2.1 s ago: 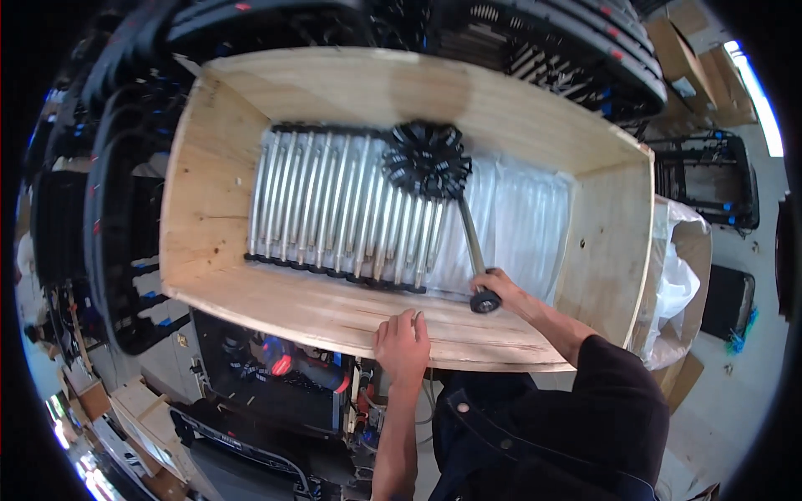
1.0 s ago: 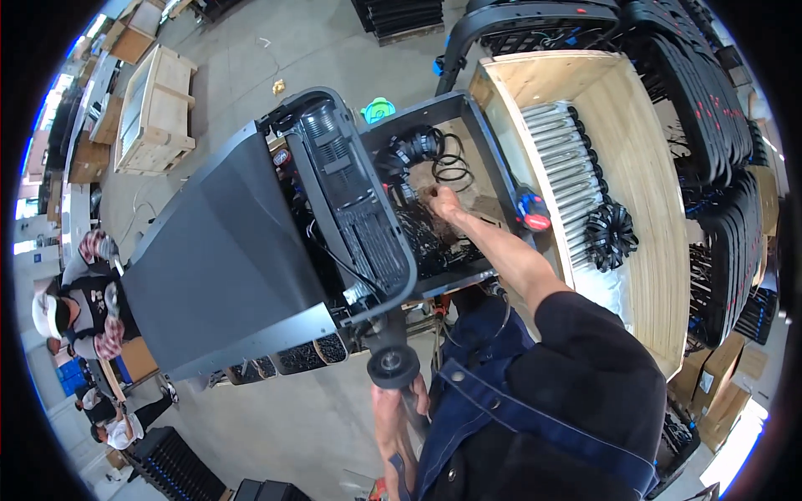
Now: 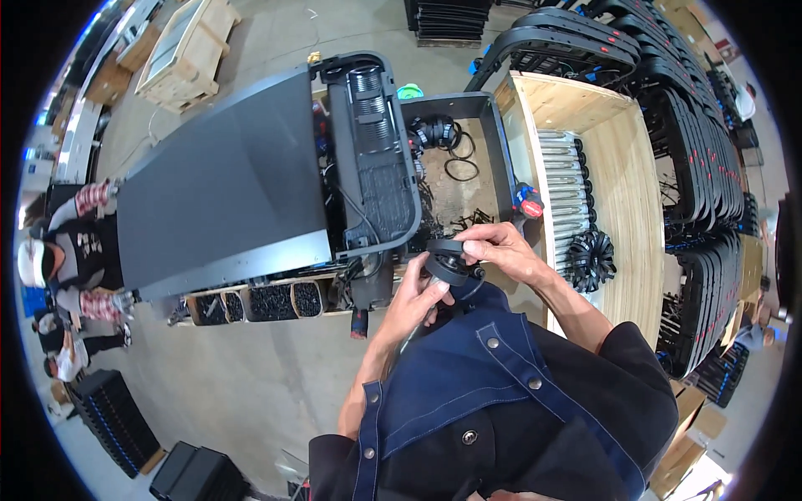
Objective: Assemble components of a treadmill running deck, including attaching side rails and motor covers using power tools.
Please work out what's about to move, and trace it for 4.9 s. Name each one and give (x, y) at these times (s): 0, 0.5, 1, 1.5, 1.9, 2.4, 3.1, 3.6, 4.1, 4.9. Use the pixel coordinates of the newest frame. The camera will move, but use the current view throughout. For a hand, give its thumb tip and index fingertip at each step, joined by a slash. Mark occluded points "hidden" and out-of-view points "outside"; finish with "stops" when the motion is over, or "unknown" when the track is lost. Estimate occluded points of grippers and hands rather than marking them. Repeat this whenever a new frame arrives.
silver roller with black pulley: (426, 301) (397, 344) (269, 136) (268, 73) (245, 85) (252, 87) (267, 76) (338, 251) (333, 228) (338, 231)
black rubber drive belt: (464, 271) (425, 286) (380, 84) (341, 29) (313, 32) hidden hidden hidden hidden hidden
left hand: (445, 283)/(432, 254) (412, 295)/(401, 267) (345, 92)/(334, 87) (288, 104)/(272, 90) (284, 115)/(267, 89) (274, 177)/(256, 170) (322, 271)/(321, 275) (346, 257)/(338, 257) (345, 245)/(331, 246) (325, 253)/(321, 248)
right hand: (467, 248)/(453, 245) (431, 296)/(446, 279) (362, 88)/(379, 88) (320, 27)/(343, 42) (293, 32)/(315, 46) (243, 85)/(268, 85) (278, 68)/(301, 73) (329, 59)/(340, 68) (333, 54)/(343, 61) (451, 190)/(450, 192)

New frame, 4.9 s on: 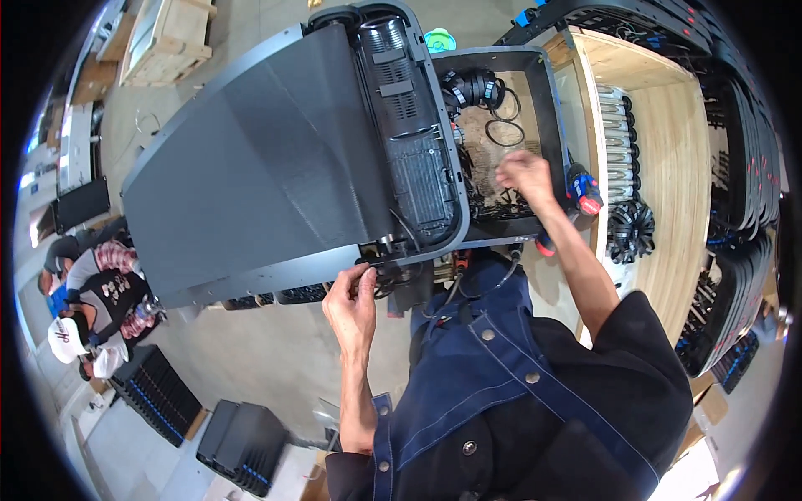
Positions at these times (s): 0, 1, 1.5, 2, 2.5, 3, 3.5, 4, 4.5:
blue cordless drill with long bit: (580, 194) (580, 194) (580, 198) (562, 278) (531, 274) (514, 283) (537, 262) (538, 246) (532, 228)
left hand: (375, 270)/(369, 262) (377, 241)/(392, 235) (381, 248)/(382, 240) (382, 247)/(383, 242) (379, 250)/(384, 242) (384, 250)/(386, 242) (381, 251)/(383, 243) (382, 250)/(390, 239) (409, 192)/(411, 163)
right hand: (507, 168)/(506, 168) (421, 247)/(419, 240) (566, 214)/(584, 212) (539, 290)/(549, 266) (515, 299)/(516, 274) (507, 312)/(505, 291) (525, 290)/(525, 271) (528, 279)/(527, 262) (529, 265)/(524, 253)

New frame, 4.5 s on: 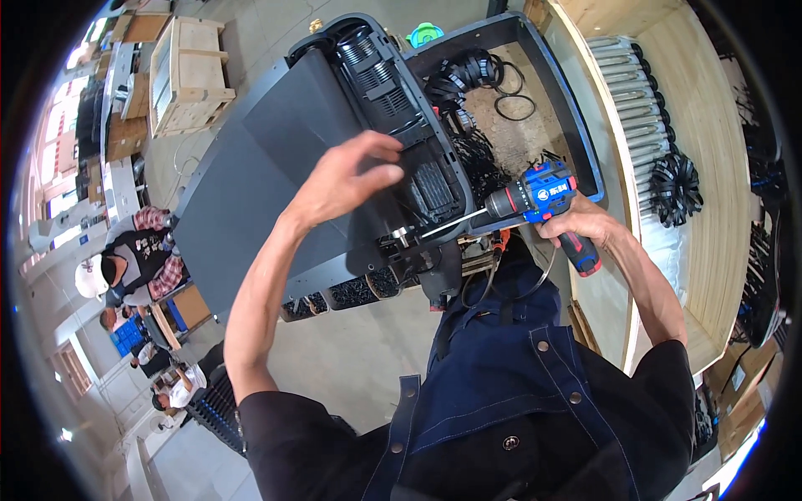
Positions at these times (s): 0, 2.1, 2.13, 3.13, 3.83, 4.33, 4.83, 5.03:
black treadmill deck: (307, 169) (288, 208) (289, 209) (281, 203) (276, 312) (273, 230) (341, 246) (325, 243)
blue cordless drill with long bit: (543, 194) (582, 269) stops
left hand: (397, 179)/(397, 153) (247, 282)/(237, 273) (248, 280)/(238, 272) (277, 301)/(254, 283) (213, 409)/(197, 412) (140, 319)/(131, 300) (211, 235)/(209, 227) (247, 349)/(244, 340)
right hand: (544, 234)/(539, 222) (383, 232)/(385, 228) (379, 229)/(381, 225) (373, 241)/(366, 241) (379, 331)/(365, 321) (350, 282)/(337, 272) (388, 334)/(385, 332) (344, 370)/(349, 369)

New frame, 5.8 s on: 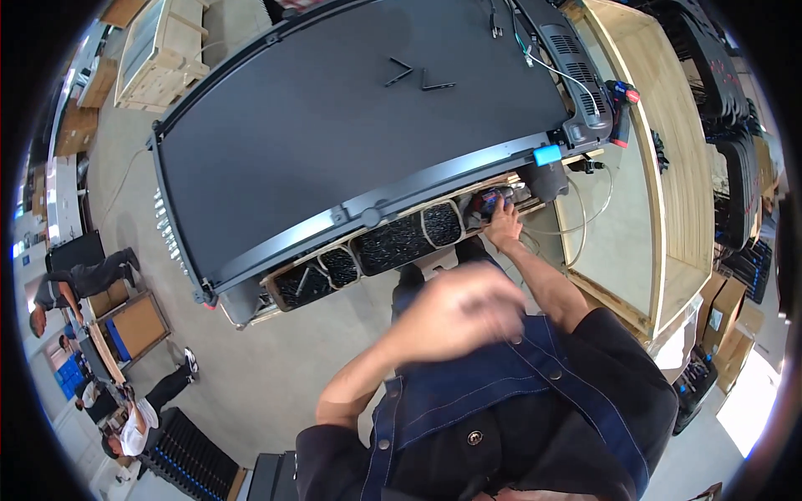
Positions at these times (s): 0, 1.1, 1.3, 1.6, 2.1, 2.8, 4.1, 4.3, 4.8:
blue cordless drill with short bit: (491, 204) (531, 223) (533, 213) (538, 212) (542, 207) (552, 171) (588, 165) (574, 155) (553, 141)
black L-shaped bracket: (434, 85) (434, 85) (434, 85) (434, 85) (434, 85) (434, 85) (507, 144) stops
left hand: (503, 322)/(508, 303) (447, 231)/(448, 226) (453, 238)/(460, 228) (460, 239)/(468, 227) (462, 215)/(473, 211) (465, 150)/(472, 145) (498, 144)/(503, 134) (496, 140)/(498, 131) (498, 137)/(496, 130)
right hand: (482, 226)/(502, 197) (540, 250)/(529, 231) (544, 248)/(530, 222) (550, 247)/(534, 222) (555, 237)/(537, 205) (555, 211)/(540, 183) (593, 192)/(583, 167) (593, 178)/(588, 160) (583, 159)/(580, 147)

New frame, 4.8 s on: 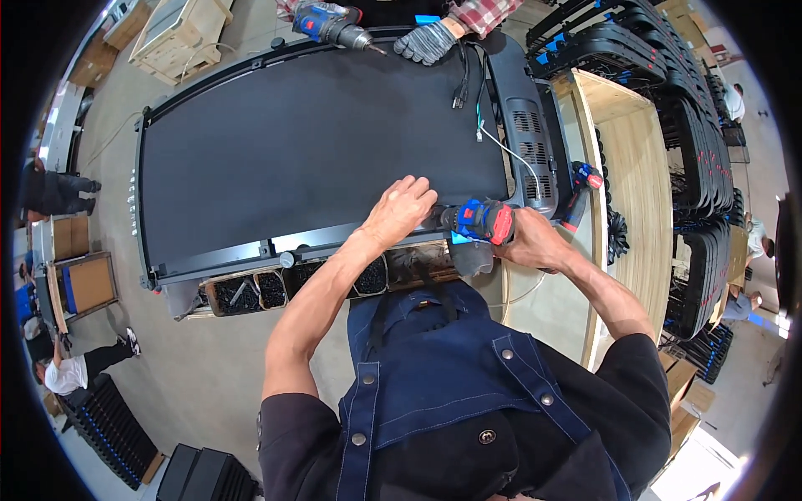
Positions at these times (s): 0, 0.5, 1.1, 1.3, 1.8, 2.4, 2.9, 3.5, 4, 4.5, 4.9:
blue cordless drill with short bit: (482, 222) (471, 226) (472, 223) (500, 245) (508, 279) (467, 284) (471, 288) (483, 292) (489, 239) (492, 241) (509, 246)
left hand: (426, 209)/(425, 204) (431, 212)/(431, 207) (375, 278)/(377, 271) (373, 281)/(373, 274) (373, 280)/(370, 278) (389, 286)/(393, 285) (392, 286)/(394, 288) (401, 277)/(404, 280) (449, 243)/(466, 250) (449, 241)/(469, 252) (478, 237)/(467, 224)
right hand: (502, 247)/(504, 234) (496, 238)/(488, 222) (503, 237)/(490, 217) (516, 263)/(506, 236) (496, 307)/(499, 285) (464, 317)/(460, 290) (467, 321)/(463, 294) (473, 322)/(471, 300) (503, 262)/(501, 242) (513, 254)/(492, 220) (510, 259)/(501, 237)

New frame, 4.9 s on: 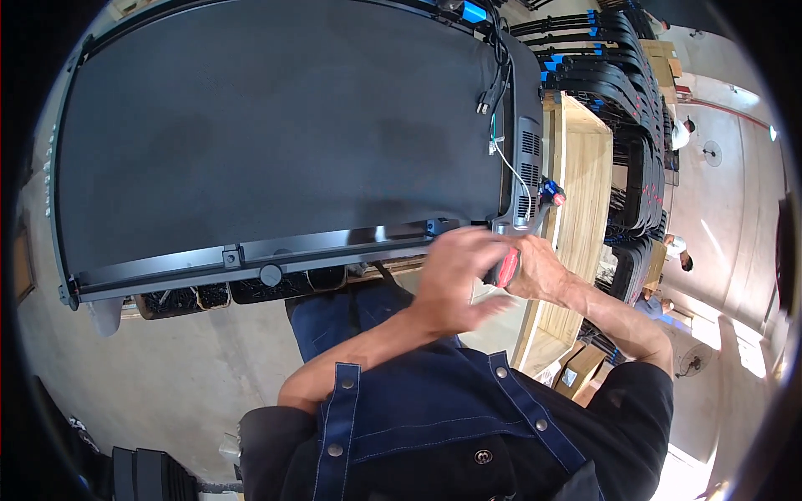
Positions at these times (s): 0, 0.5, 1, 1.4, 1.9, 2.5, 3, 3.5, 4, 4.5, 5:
black treadmill deck: (294, 135) (294, 135) (283, 134) (282, 124) (262, 130) (142, 209) (70, 341) hidden hidden hidden hidden
blue cordless drill with short bit: (504, 266) (446, 282) (399, 294) (381, 249) hidden hidden hidden hidden hidden hidden hidden
left hand: (508, 272)/(497, 257) (517, 264)/(515, 251) (285, 283)/(259, 274) (267, 287)/(252, 260) (296, 273)/(276, 265) unknown
right hand: (504, 278)/(496, 256) (506, 263)/(496, 245) (405, 321)/(408, 297) (375, 274)/(394, 252) (321, 193)/(295, 194) (255, 222)/(233, 238) (110, 337)/(112, 354) unknown

